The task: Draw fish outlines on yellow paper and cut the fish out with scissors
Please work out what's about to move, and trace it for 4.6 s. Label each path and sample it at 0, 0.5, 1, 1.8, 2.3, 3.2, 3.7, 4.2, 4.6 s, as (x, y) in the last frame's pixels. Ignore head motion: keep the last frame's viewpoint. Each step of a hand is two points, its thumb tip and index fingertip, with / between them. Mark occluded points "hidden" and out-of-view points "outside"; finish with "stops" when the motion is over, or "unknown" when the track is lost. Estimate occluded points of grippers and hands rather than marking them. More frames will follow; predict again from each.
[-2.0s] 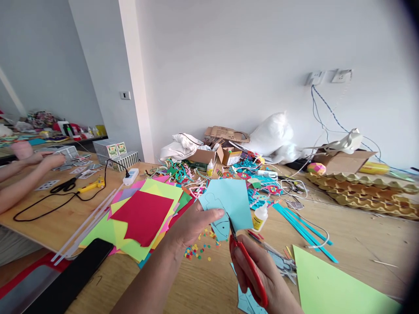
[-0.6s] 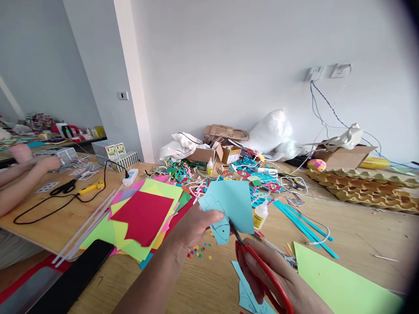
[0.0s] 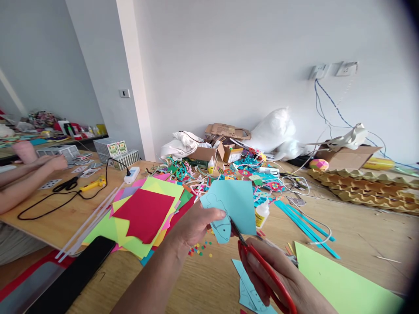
left hand: (228, 214)/(225, 214) (229, 214)/(226, 214) (230, 215)/(229, 214) (234, 211)/(241, 209) (233, 211)/(241, 209) (232, 213)/(236, 214) (232, 213)/(238, 206) (230, 215)/(227, 213) (230, 211)/(233, 213)
right hand: (242, 248)/(246, 273) (241, 247)/(255, 276) (241, 245)/(249, 273) (237, 240)/(238, 266) (237, 239)/(238, 263) (235, 240)/(239, 264) (235, 241)/(238, 265) (233, 242)/(245, 270) (236, 241)/(244, 268)

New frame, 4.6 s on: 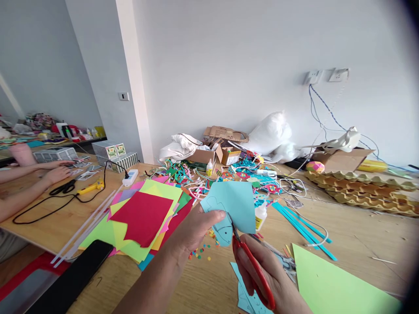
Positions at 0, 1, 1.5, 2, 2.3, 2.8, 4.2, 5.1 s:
left hand: (227, 213)/(231, 215) (230, 214)/(232, 217) (228, 215)/(228, 225) (223, 218)/(221, 228) (221, 220)/(225, 227) (221, 216)/(222, 227) (221, 216)/(217, 219) (227, 212)/(227, 219)
right hand: (234, 243)/(241, 270) (235, 243)/(236, 268) (235, 246)/(241, 274) (232, 248)/(239, 275) (230, 247)/(237, 273) (233, 248)/(238, 273) (233, 247)/(239, 273) (234, 244)/(233, 270)

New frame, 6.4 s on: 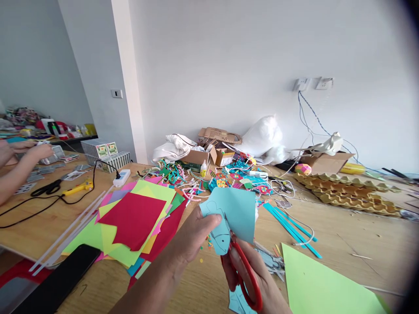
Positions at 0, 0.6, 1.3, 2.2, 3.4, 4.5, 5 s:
light blue paper with fish drawing: (229, 214) (230, 214) (230, 214) (230, 215) (229, 217) (228, 217) (212, 203)
left hand: (223, 217)/(225, 223) (225, 217)/(226, 225) (224, 217)/(226, 224) (226, 215)/(228, 224) (222, 215)/(224, 223) (221, 216)/(226, 218) (210, 203)/(209, 210)

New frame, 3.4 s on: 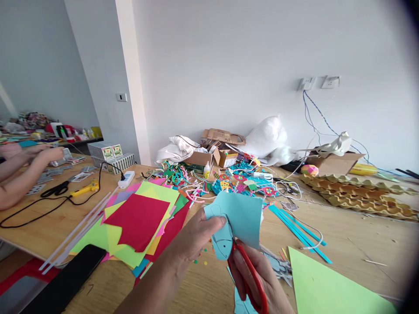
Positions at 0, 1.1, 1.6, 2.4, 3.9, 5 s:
light blue paper with fish drawing: (234, 219) (233, 219) (216, 205) hidden (230, 222) (233, 223)
red-handled scissors: (247, 269) (246, 269) (244, 268) (256, 268) stops
left hand: (227, 218)/(229, 226) (226, 218)/(231, 220) (214, 205)/(213, 212) unknown
right hand: (231, 246)/(234, 274) (230, 247)/(231, 273) (228, 249)/(233, 277) (237, 249)/(248, 277) stops

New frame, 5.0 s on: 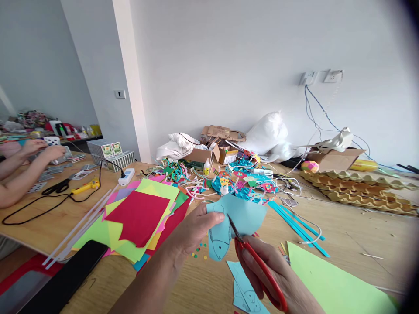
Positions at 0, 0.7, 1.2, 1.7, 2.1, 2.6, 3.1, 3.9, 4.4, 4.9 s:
light blue paper with fish drawing: (232, 218) (226, 224) (225, 224) (225, 226) (234, 214) (238, 209) (238, 207) (232, 207) (228, 209) (227, 209)
red-handled scissors: (254, 262) (253, 266) (254, 266) (255, 268) (257, 254) (253, 254) (250, 254) (245, 261) stops
left hand: (224, 215)/(223, 225) (222, 219)/(220, 228) (224, 220)/(221, 229) (223, 221)/(221, 229) (221, 207)/(232, 211) (231, 213)/(232, 205) (232, 212)/(225, 199) (231, 207)/(223, 224) (223, 209)/(220, 223) (224, 209)/(219, 222)
right hand: (237, 242)/(246, 270) (236, 247)/(247, 275) (236, 245)/(246, 275) (236, 249)/(250, 279) (242, 237)/(248, 264) (246, 237)/(240, 263) (244, 233)/(240, 258) (236, 239)/(232, 262) (236, 245)/(235, 271) (233, 242)/(235, 270)

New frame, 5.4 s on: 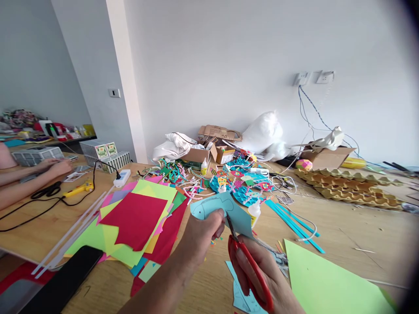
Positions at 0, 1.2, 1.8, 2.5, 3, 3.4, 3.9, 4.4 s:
light blue paper with fish drawing: (224, 210) (222, 210) (226, 210) (230, 210) (233, 209) (239, 211) (235, 209) (242, 215)
red-handled scissors: (246, 263) (243, 261) (251, 258) (246, 251) (247, 251) (248, 252) (246, 251) (255, 260)
left hand: (223, 211)/(214, 222) (222, 215)/(213, 222) (217, 203)/(219, 210) (220, 206)/(219, 207) (224, 208)/(226, 204) (229, 211)/(229, 211) (224, 208)/(225, 208) (233, 215)/(237, 217)
right hand: (234, 243)/(235, 269) (231, 243)/(236, 270) (235, 241)/(241, 265) (236, 237)/(236, 260) (237, 237)/(236, 261) (237, 236)/(238, 260) (236, 236)/(238, 260) (240, 236)/(240, 260)

